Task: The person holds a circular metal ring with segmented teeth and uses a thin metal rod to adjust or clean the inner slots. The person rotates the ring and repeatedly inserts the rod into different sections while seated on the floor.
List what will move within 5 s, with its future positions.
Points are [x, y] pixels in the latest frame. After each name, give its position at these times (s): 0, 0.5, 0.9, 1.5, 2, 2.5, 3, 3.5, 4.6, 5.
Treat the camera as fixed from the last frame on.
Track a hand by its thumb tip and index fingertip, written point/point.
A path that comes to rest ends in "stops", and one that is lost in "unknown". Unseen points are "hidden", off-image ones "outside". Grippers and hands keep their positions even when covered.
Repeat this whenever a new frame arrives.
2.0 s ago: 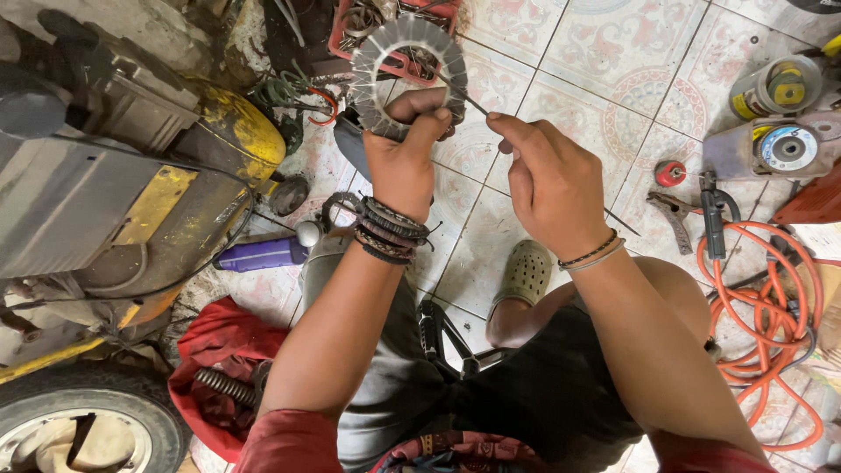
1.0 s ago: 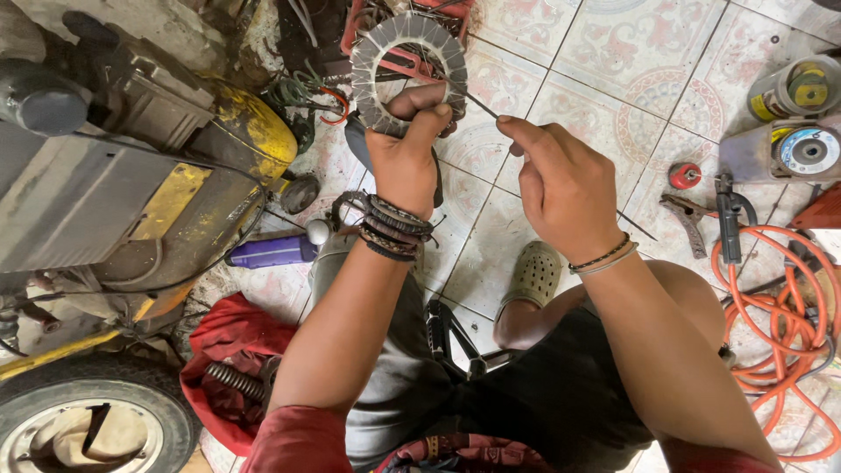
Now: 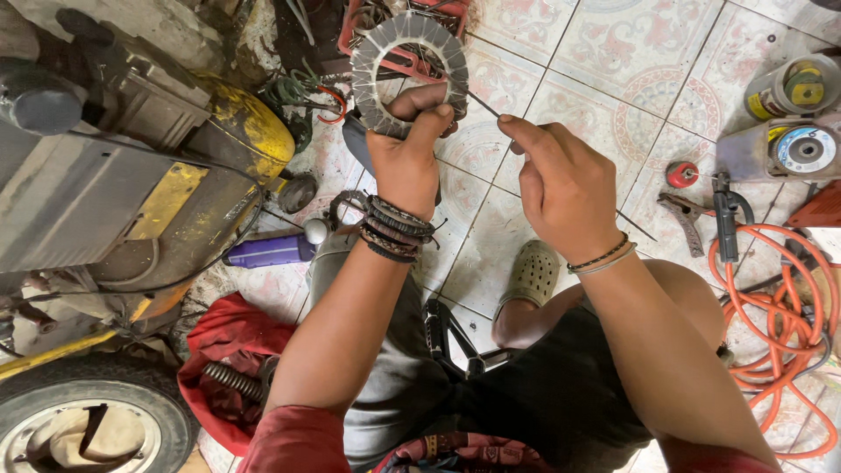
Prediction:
grey segmented metal ring: [410, 75] [438, 85] [429, 82] [421, 81] [438, 90] [423, 83] [422, 78] [438, 90] [440, 91] [446, 93]
left hand: [442, 110]/[449, 98] [471, 120]/[473, 106] [465, 117]/[467, 102] [453, 116]/[460, 105] [469, 124]/[477, 122] [455, 117]/[463, 112] [451, 115]/[460, 106] [470, 127]/[477, 122] [473, 121]/[476, 108] [477, 117]/[483, 105]

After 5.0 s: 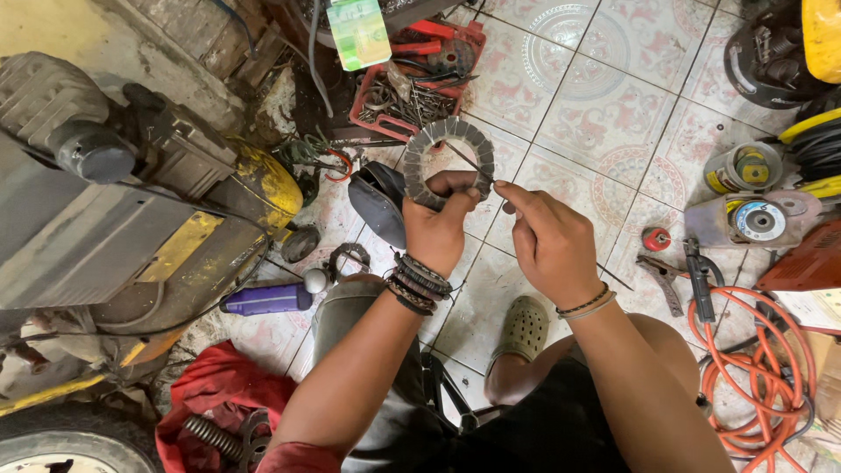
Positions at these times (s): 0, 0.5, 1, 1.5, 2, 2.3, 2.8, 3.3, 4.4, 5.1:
grey segmented metal ring: [448, 164] [430, 159] [426, 158] [442, 164] [445, 163] [442, 162] [436, 158] [414, 142] [442, 152] [428, 145]
thin metal hacksaw blade: [539, 217] [543, 221] [545, 221] [540, 217] [543, 218] [542, 218] [543, 218] [562, 220] [559, 216] [550, 217]
left hand: [473, 185]/[479, 175] [460, 184]/[461, 174] [456, 180]/[457, 172] [466, 182]/[472, 176] [472, 184]/[475, 178] [470, 186]/[470, 179] [465, 185]/[466, 177] [440, 172]/[443, 159] [460, 171]/[464, 162] [452, 172]/[451, 159]
right hand: [528, 210]/[499, 189] [528, 212]/[500, 194] [529, 213]/[499, 194] [526, 209]/[496, 191] [527, 210]/[500, 191] [526, 207]/[500, 190] [529, 211]/[499, 193] [552, 213]/[518, 198] [548, 205]/[514, 186] [538, 210]/[506, 190]

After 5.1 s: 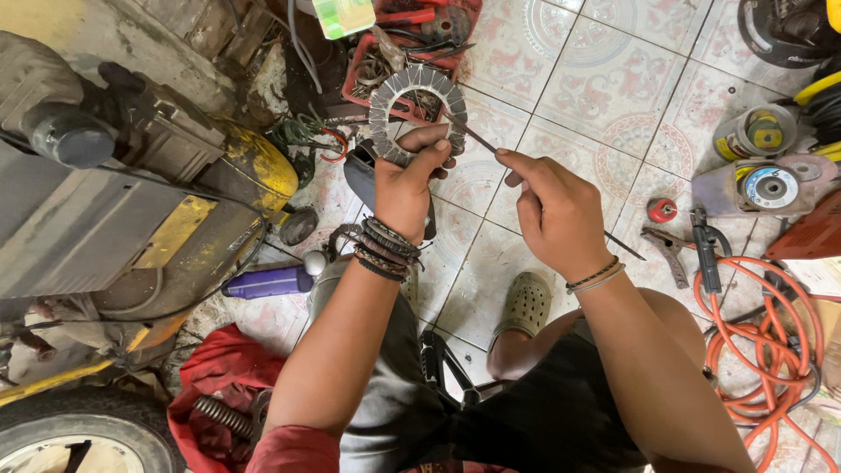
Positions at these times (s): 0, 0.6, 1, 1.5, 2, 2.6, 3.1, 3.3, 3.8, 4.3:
grey segmented metal ring: [418, 116] [416, 123] [424, 129] [417, 128] [410, 125] [426, 133] [424, 132] [412, 128] [405, 125] [404, 125]
left hand: [444, 143]/[443, 130] [439, 147]/[441, 135] [451, 155]/[453, 145] [443, 152]/[445, 142] [437, 149]/[439, 140] [453, 154]/[457, 145] [451, 156]/[453, 146] [443, 151]/[443, 142] stops

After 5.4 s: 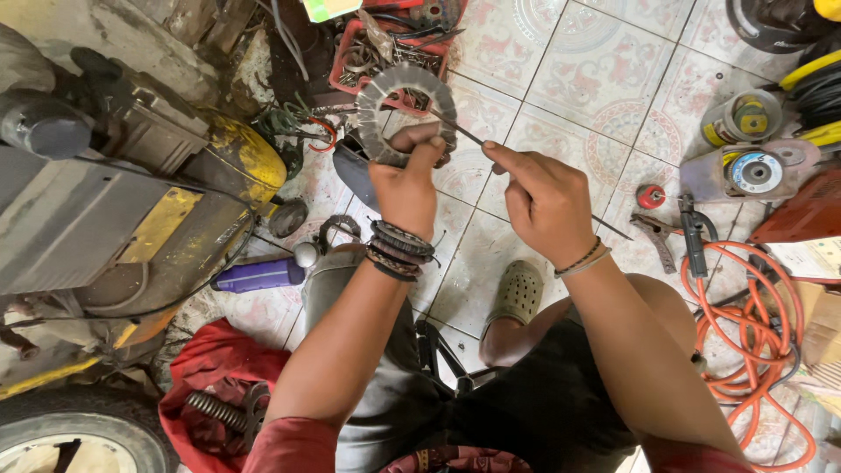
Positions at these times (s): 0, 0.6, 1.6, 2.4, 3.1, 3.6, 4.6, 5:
grey segmented metal ring: [406, 116] [350, 99] [429, 111] [418, 102] [415, 103] [423, 105] [434, 119] [366, 92]
thin metal hacksaw blade: [532, 175] [560, 181] [568, 160] [531, 153] [547, 180] [544, 176] [540, 179] [551, 164]
left hand: [439, 141]/[440, 133] [383, 123]/[384, 117] [446, 132]/[454, 123] [445, 132]/[446, 119] [447, 133]/[446, 118] [453, 135]/[452, 121] [461, 147]/[462, 137] [398, 126]/[397, 111]
right hand: [519, 170]/[485, 145] [538, 172]/[502, 155] [553, 150]/[529, 137] [536, 154]/[525, 141] [530, 162]/[502, 140] [533, 162]/[502, 138] [528, 167]/[495, 142] [549, 159]/[525, 132]

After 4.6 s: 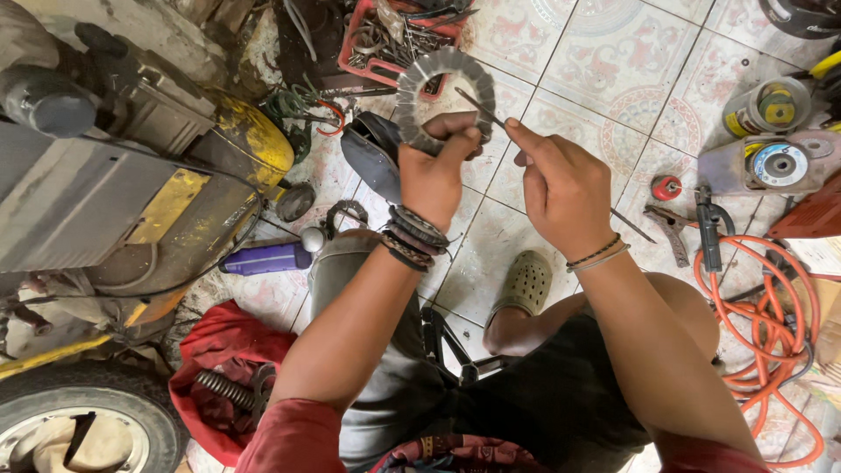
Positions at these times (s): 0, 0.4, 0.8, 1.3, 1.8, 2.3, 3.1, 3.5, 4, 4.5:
grey segmented metal ring: [445, 101] [375, 72] [427, 81] [442, 83] [444, 78] [447, 81] [452, 86] [457, 89] [471, 105] [471, 105]
thin metal hacksaw blade: [555, 166] [566, 150] [566, 145] [546, 145] [530, 143] [530, 145] stops
left hand: [473, 132]/[474, 121] [408, 108]/[407, 92] [442, 123]/[451, 105] [444, 110]/[462, 107] [448, 97]/[469, 95] [454, 101]/[473, 96] [459, 102]/[479, 102] [462, 108]/[481, 107] [476, 121]/[488, 122] [477, 121]/[491, 122]
right hand: [542, 153]/[508, 126] [564, 145]/[540, 116] [575, 139]/[546, 118] [550, 145]/[534, 141] [533, 139]/[512, 126] [546, 140]/[507, 149] [541, 133]/[504, 157] [539, 137]/[508, 158] [538, 142]/[508, 169] [539, 134]/[512, 165]

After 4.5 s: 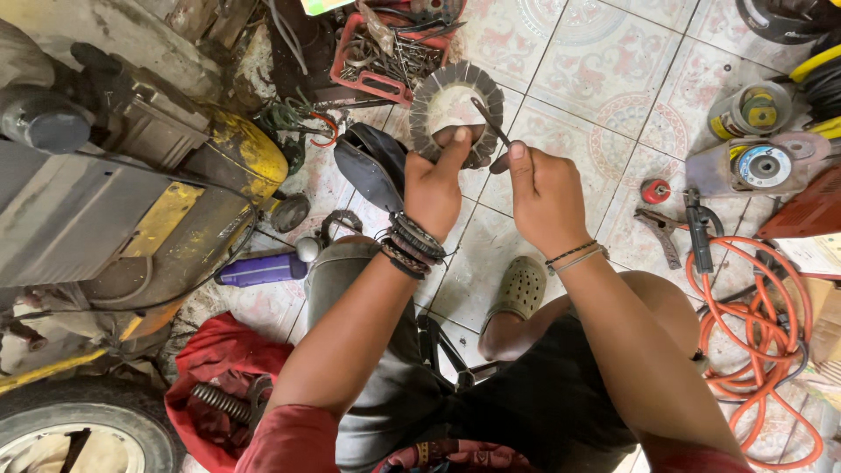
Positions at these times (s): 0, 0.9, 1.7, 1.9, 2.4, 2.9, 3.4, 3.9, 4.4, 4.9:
grey segmented metal ring: [456, 114] [403, 83] [446, 109] [447, 115] [443, 121] [422, 98] [430, 95] [435, 102] [442, 113] [393, 97]
thin metal hacksaw blade: [518, 155] [531, 154] [548, 164] [542, 174] [535, 176] [542, 163] [526, 162] [523, 164] [521, 164] [539, 157]
left hand: [462, 130]/[476, 130] [407, 112]/[418, 115] [449, 137]/[464, 135] [450, 145]/[461, 143] [442, 146]/[454, 147] [428, 122]/[443, 117] [440, 121]/[455, 113] [444, 126]/[456, 121] [451, 134]/[466, 131] [409, 122]/[419, 114]
right hand: [522, 141]/[498, 172] [538, 144]/[507, 171] [544, 148]/[517, 170] [530, 157]/[520, 183] [518, 159]/[534, 195] [546, 152]/[517, 187] [529, 146]/[499, 173] [528, 152]/[502, 176] [526, 150]/[498, 177] [547, 147]/[519, 176]

